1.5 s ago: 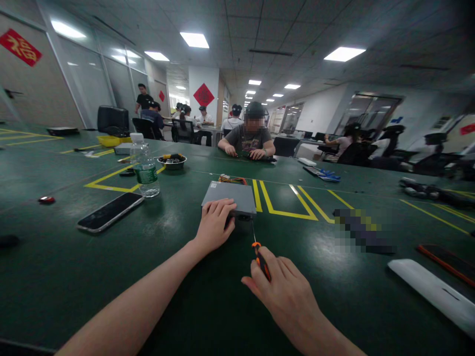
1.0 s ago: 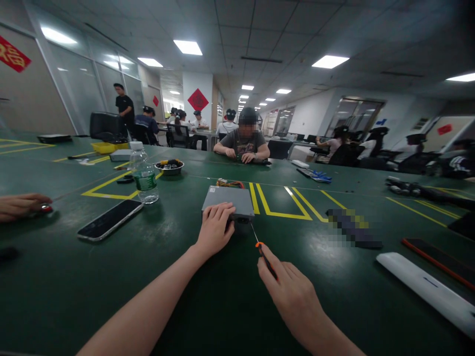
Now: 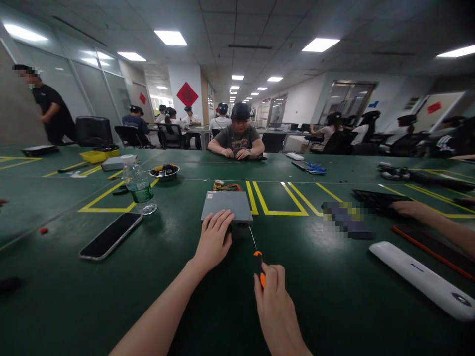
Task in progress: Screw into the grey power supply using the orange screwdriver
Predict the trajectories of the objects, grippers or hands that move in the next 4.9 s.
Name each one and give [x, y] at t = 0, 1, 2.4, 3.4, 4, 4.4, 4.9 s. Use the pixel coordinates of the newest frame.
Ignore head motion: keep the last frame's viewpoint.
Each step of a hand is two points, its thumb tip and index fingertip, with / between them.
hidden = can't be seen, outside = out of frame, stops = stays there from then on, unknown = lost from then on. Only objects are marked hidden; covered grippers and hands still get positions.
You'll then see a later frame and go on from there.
orange and black screwdriver: [259, 261] [261, 265] [260, 258] [247, 263] [242, 263] [239, 265] [238, 266]
right hand: [259, 276]/[258, 270] [255, 277]/[263, 263] [257, 278]/[253, 273] [247, 283]/[242, 276] [241, 311]/[238, 272] [237, 306]/[234, 285] [236, 304]/[232, 286]

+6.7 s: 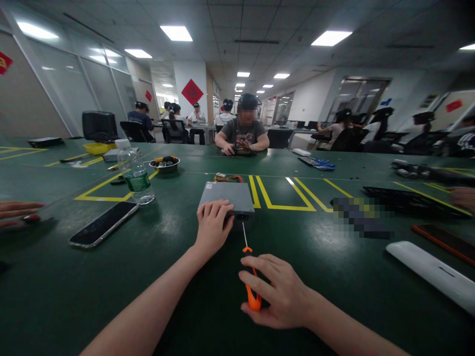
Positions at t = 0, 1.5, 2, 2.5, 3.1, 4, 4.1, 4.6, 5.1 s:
orange and black screwdriver: [249, 263] [256, 257] [253, 257] [253, 257] [255, 257] [255, 257] [257, 256] [261, 256] [265, 256]
right hand: [246, 307]/[241, 279] [254, 301]/[253, 269] [246, 306]/[243, 276] [252, 299]/[243, 273] [251, 295]/[249, 274] [252, 293]/[247, 270] [252, 296]/[251, 269] [255, 286]/[256, 271] [263, 275]/[260, 271]

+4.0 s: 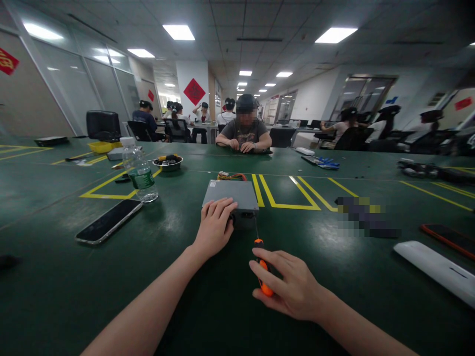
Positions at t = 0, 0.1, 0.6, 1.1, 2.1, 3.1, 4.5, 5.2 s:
orange and black screwdriver: [260, 254] [262, 253] [267, 253] [271, 254] [261, 249] [263, 248] [255, 248] [250, 252]
right hand: [258, 290]/[253, 267] [259, 293]/[257, 266] [261, 283]/[261, 268] [269, 273]/[266, 269] [265, 265]/[259, 261] [271, 262]/[262, 261] [249, 277]/[252, 268] [247, 283]/[244, 274]

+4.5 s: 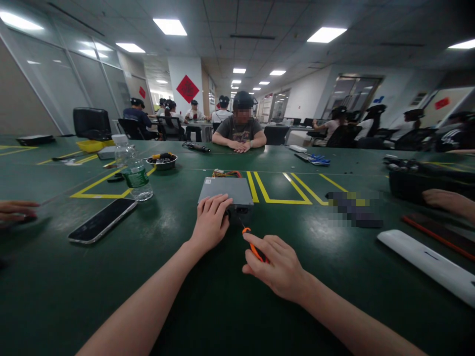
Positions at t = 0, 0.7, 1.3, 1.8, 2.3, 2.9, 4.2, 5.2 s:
orange and black screwdriver: [250, 239] [245, 243] [237, 248] [240, 248] [244, 244] [245, 245] [251, 240] [251, 240]
right hand: [244, 267]/[247, 258] [243, 272]/[240, 264] [242, 275]/[232, 266] [240, 273]/[235, 264] [243, 263]/[239, 260] [248, 262]/[238, 256] [250, 252]/[245, 249] [251, 251]/[246, 249]

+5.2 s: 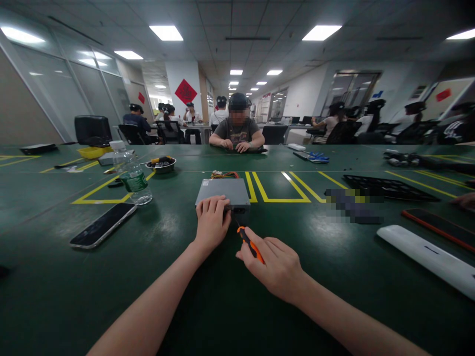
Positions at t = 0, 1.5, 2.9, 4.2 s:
orange and black screwdriver: [246, 239] [258, 243] [252, 237] [252, 237]
right hand: [246, 251]/[241, 249] [260, 256]/[255, 255] [255, 252]/[253, 252] [255, 252]/[252, 251]

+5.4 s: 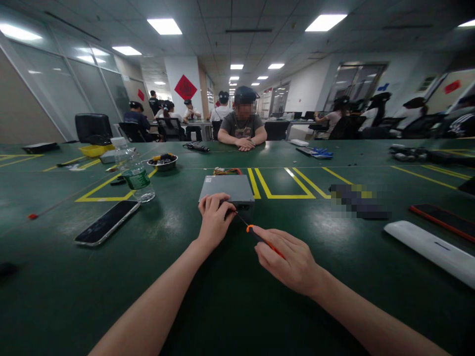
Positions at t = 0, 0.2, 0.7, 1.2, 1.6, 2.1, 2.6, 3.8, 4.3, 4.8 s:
orange and black screwdriver: [257, 236] [256, 235] [259, 235] [258, 235] [258, 235] [256, 235] [256, 235] [254, 229] [246, 240] [250, 233]
left hand: [232, 211]/[234, 209] [233, 211]/[235, 210] [231, 212]/[232, 207] [230, 212]/[232, 207] [230, 212]/[232, 207] [231, 212]/[233, 207] [232, 210]/[234, 209] [229, 208]/[236, 197] stops
right hand: [261, 251]/[257, 251] [259, 249]/[256, 250] [262, 250]/[259, 250] [261, 251]/[257, 251] [260, 250]/[258, 251] [260, 248]/[257, 250] [260, 249]/[257, 249] [249, 252]/[250, 238] [243, 265]/[238, 255] [257, 252]/[245, 240]

